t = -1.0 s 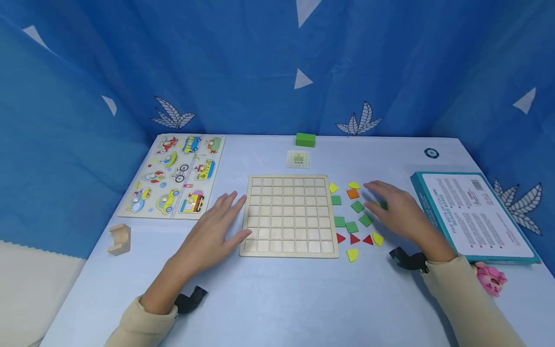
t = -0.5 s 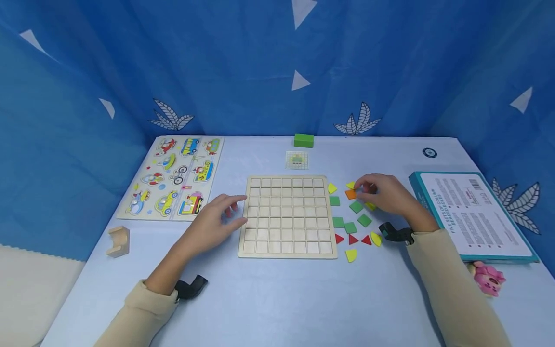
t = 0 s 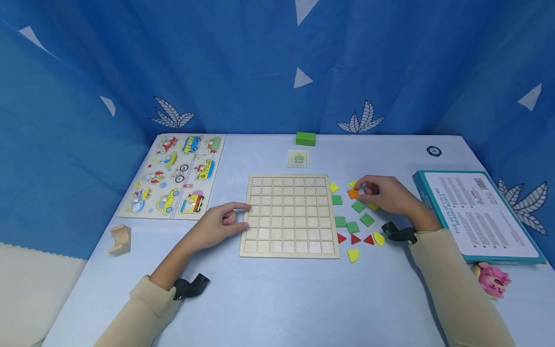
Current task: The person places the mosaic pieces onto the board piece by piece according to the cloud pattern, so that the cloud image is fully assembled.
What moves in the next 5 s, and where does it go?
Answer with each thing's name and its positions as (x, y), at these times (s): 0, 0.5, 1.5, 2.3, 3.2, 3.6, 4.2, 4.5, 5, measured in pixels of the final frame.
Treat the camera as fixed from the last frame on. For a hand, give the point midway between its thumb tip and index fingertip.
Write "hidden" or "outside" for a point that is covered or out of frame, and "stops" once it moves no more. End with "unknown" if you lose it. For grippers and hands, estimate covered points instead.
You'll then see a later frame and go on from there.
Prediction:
orange square tile: (353, 194) (354, 194) (352, 192) (321, 189) (299, 189) (290, 189) stops
right hand: (358, 196) (359, 196) (356, 193) (325, 190) (301, 189) (292, 190) stops

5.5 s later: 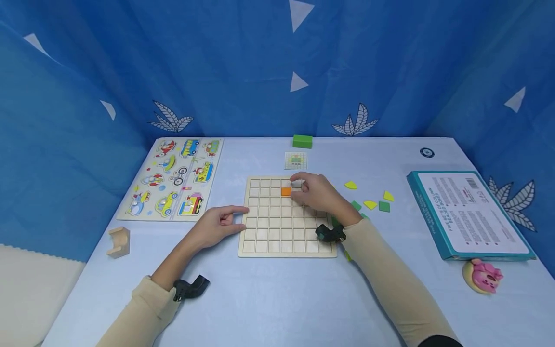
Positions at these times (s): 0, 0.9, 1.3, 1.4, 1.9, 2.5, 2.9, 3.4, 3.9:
right hand: (289, 187) (339, 177) (358, 179) (356, 181) (350, 185) stops

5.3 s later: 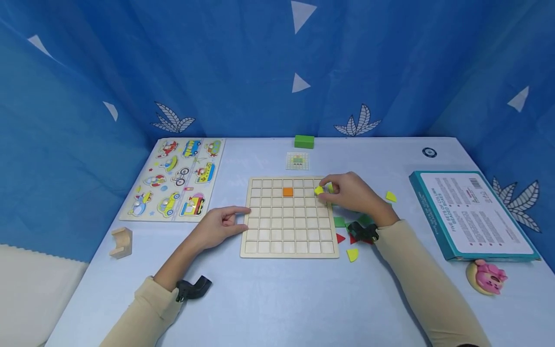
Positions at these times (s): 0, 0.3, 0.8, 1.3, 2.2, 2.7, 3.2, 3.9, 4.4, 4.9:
yellow quarter-circle tile: (318, 190) (308, 190) (301, 193) stops
right hand: (319, 194) (308, 194) (301, 196) (298, 194) (316, 189) (365, 187) (393, 190) (392, 200) stops

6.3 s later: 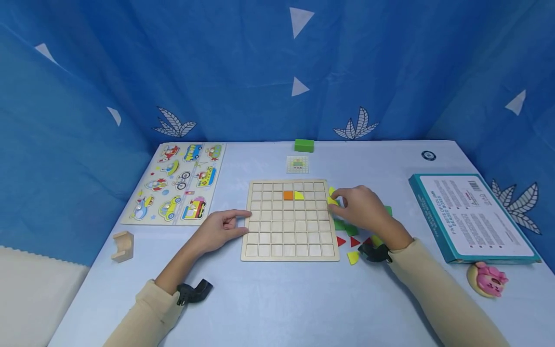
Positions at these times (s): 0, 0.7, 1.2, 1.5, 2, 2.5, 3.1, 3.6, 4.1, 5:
yellow quarter-circle tile: (332, 201) (315, 204) (310, 203) stops
right hand: (332, 205) (314, 208) (309, 207) (308, 206) (309, 207) (322, 200) (358, 196) (385, 215) (385, 231) (382, 241)

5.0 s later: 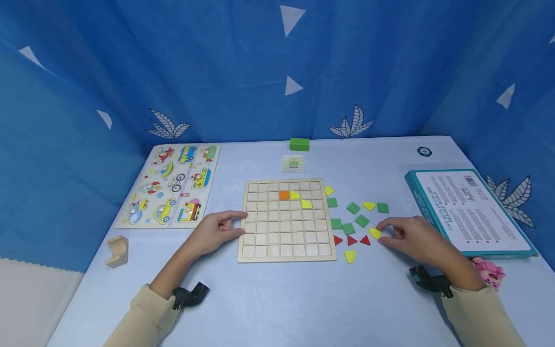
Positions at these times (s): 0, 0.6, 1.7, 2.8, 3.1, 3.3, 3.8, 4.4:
yellow quarter-circle tile: (376, 233) (377, 234) (367, 229) (315, 218) (310, 216) stops
right hand: (380, 239) (377, 237) (366, 235) (313, 222) (310, 220) stops

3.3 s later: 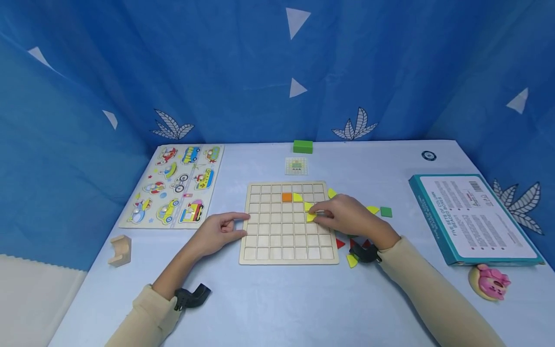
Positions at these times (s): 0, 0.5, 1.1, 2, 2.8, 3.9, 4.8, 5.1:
yellow quarter-circle tile: (374, 209) (374, 209) (374, 209) (374, 209) (374, 209) (372, 208) (365, 202) (352, 200)
right hand: (311, 221) (310, 220) (309, 221) (326, 208) (364, 191) (373, 212) (366, 206) (354, 203)

